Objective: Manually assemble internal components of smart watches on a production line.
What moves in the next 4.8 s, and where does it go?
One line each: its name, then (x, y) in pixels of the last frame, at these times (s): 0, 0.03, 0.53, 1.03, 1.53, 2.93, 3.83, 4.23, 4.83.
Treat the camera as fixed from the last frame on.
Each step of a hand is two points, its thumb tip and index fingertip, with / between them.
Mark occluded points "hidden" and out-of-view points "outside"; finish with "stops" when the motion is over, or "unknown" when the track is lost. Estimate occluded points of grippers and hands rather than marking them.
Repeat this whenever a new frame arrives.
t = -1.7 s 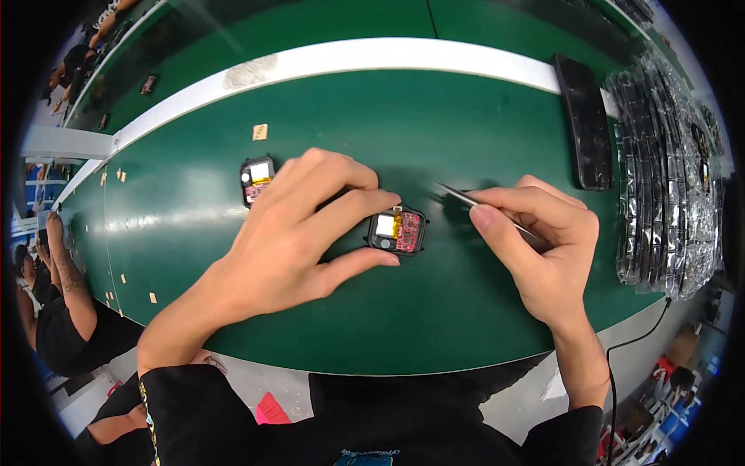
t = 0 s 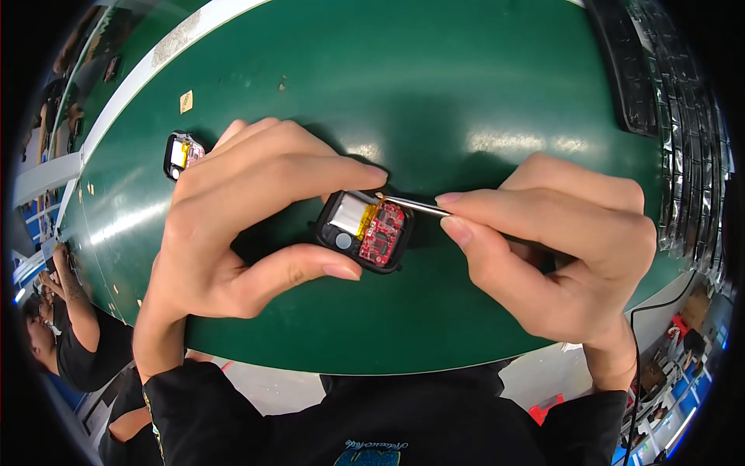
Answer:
metal tweezers: (448, 214) (448, 214) (446, 218) (444, 218) (446, 221) (430, 229) (506, 144) (469, 123) (500, 126)
open black smart watch case: (364, 231) (365, 231) (366, 234) (366, 233) (368, 234) (372, 229) (684, 121) hidden hidden
left hand: (356, 297)/(347, 172) (356, 296)/(347, 174) (360, 294)/(347, 186) (359, 291)/(349, 185) (360, 288)/(354, 191) (364, 279)/(357, 189) (625, 168)/(659, 45) unknown
right hand: (465, 222)/(451, 198) (465, 223)/(449, 199) (466, 224)/(450, 205) (467, 218)/(451, 203) (468, 224)/(450, 209) (465, 239)/(469, 244) (488, 114)/(481, 100) (472, 123)/(467, 131) (492, 122)/(485, 108)

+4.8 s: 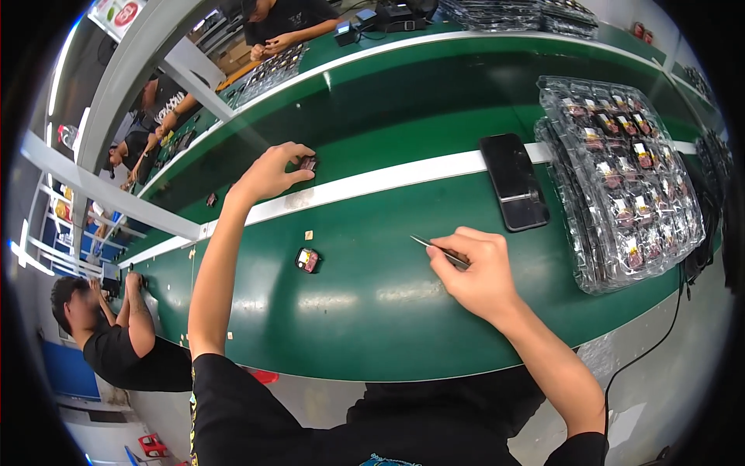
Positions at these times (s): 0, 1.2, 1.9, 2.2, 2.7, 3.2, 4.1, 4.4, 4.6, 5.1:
metal tweezers: (440, 252) (459, 310) (449, 321) (451, 319) (436, 313) (440, 321) (433, 323) (484, 315) (476, 315) (481, 305)
open black smart watch case: (307, 164) (420, 315) (410, 321) (407, 317) (407, 317) (401, 323) (398, 321) (406, 316) (403, 309) (657, 151)
left hand: (313, 173)/(312, 153) (405, 337)/(415, 295) (400, 344)/(406, 294) (398, 343)/(402, 292) (396, 342)/(400, 294) (388, 349)/(398, 298) (388, 342)/(397, 301) (396, 337)/(409, 295) (397, 323)/(406, 292) (631, 160)/(633, 125)
right hand: (435, 251)/(433, 245) (458, 312)/(456, 300) (452, 320)/(445, 312) (453, 321)/(446, 309) (448, 318)/(439, 305) (449, 325)/(439, 313) (446, 327)/(437, 316) (479, 315)/(479, 306) (472, 315)/(471, 304) (472, 304)/(470, 292)

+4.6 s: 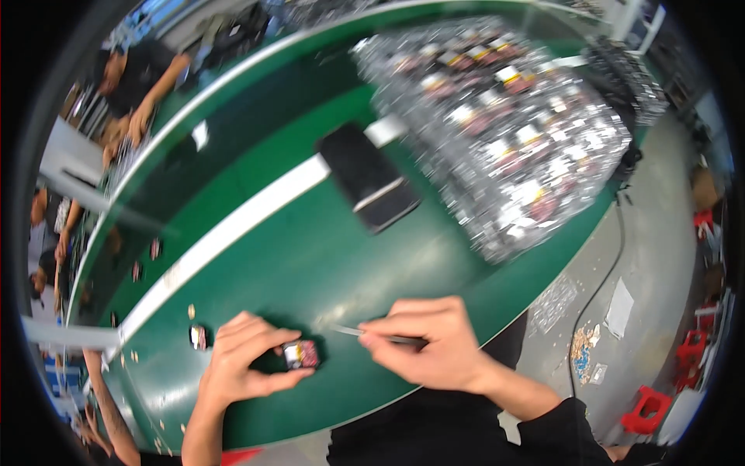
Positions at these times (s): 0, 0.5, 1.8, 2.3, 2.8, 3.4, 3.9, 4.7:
metal tweezers: (375, 336) (377, 322) (396, 313) (389, 316) (388, 325) (373, 334) (359, 333) (370, 338)
open black smart watch case: (300, 354) (509, 63) (536, 69) stops
open black smart watch case: hidden hidden (291, 300) (321, 320) (339, 343) (335, 344) (332, 343) (329, 350)
left hand: (306, 366)/(296, 335) (499, 86)/(491, 48) (289, 317)/(292, 284) (320, 351)/(302, 293) (332, 370)/(326, 322) (330, 374)/(318, 322) (329, 373)/(314, 321) (329, 382)/(316, 328)
right hand: (370, 337)/(363, 327) (365, 326)/(356, 314) (387, 314)/(383, 302) (383, 317)/(380, 302) (383, 328)/(376, 316) (376, 334)/(364, 328) (375, 334)/(358, 324) (383, 337)/(364, 330)

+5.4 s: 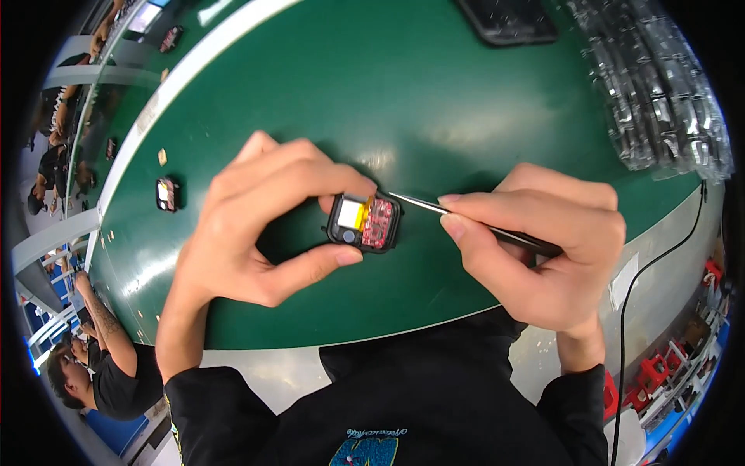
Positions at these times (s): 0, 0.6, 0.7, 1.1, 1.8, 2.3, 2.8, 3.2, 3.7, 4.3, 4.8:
metal tweezers: (468, 221) (492, 199) (490, 191) (487, 183) (496, 182) (502, 175) (485, 210) (460, 221) (445, 207) (423, 222) (447, 222)
open black smart watch case: (364, 221) (411, 127) outside hidden hidden hidden hidden hidden hidden hidden hidden
open black smart watch case: hidden hidden hidden hidden (259, 21) (373, 156) (383, 216) (382, 217) (387, 210) (349, 225) (371, 224)
left hand: (349, 265)/(354, 187) (417, 173)/(439, 51) (585, 58)/outside unknown
right hand: (459, 219)/(449, 205) (470, 191)/(471, 167) (470, 184)/(470, 162) (469, 180)/(464, 158) (482, 175)/(481, 153) (491, 174)/(494, 149) (479, 204)/(479, 183) (457, 216)/(448, 203) (463, 216)/(450, 192) (433, 226)/(416, 208) (453, 222)/(439, 207)

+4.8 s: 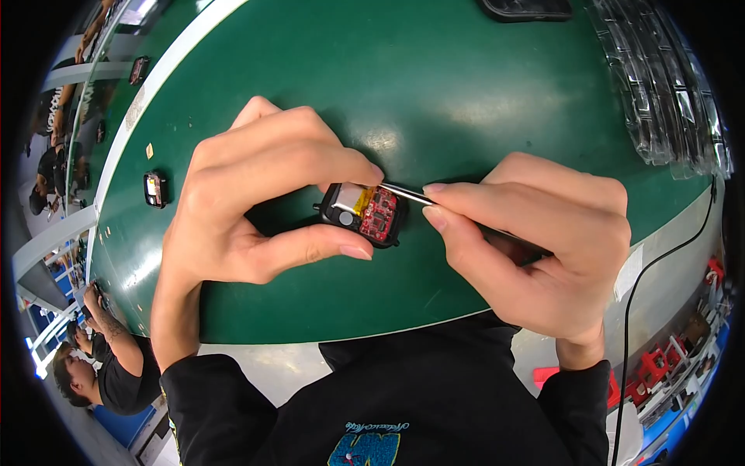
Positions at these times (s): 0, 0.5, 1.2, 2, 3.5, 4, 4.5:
metal tweezers: (448, 209) (441, 217) (453, 212) (440, 213) (498, 179) (473, 161) (494, 166)
right hand: (456, 209)/(440, 193) (439, 210)/(424, 198) (459, 217)/(443, 200) (458, 214)/(446, 202) (480, 169)/(480, 148) (466, 163)/(455, 139) (479, 158)/(474, 138)

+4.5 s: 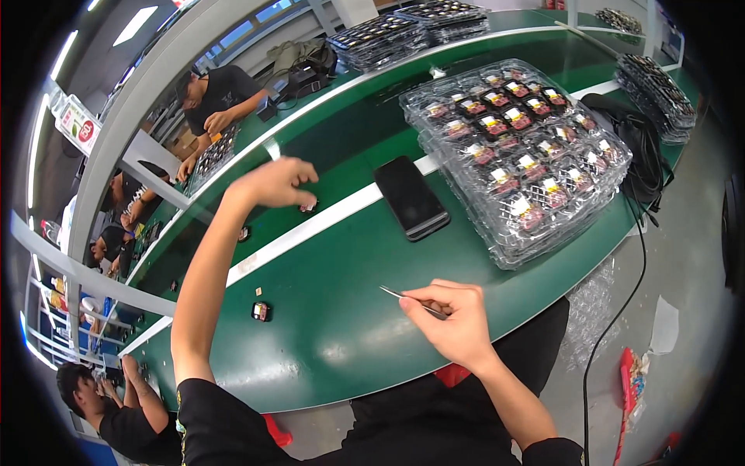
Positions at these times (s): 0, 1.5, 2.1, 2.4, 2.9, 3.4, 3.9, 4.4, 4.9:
metal tweezers: (414, 303) (409, 320) (404, 319) (394, 316) (401, 323) (402, 324) (402, 327) (414, 314) (413, 302)
open black smart watch case: (307, 205) (372, 321) (372, 321) (370, 323) (366, 328) (364, 329) (364, 330) (367, 331) (350, 205)
left hand: (313, 202)/(312, 184) (368, 347)/(371, 305) (369, 349)/(363, 306) (366, 351)/(363, 306) (359, 355)/(360, 311) (359, 350)/(358, 315) (359, 353)/(358, 316) (366, 343)/(365, 313) (356, 218)/(347, 182)
right hand: (406, 301)/(405, 294) (408, 318)/(402, 312) (409, 320)/(398, 308) (405, 319)/(393, 306) (406, 324)/(394, 317) (404, 325)/(393, 317) (403, 328)/(393, 320) (405, 312)/(402, 301) (404, 301)/(400, 293)

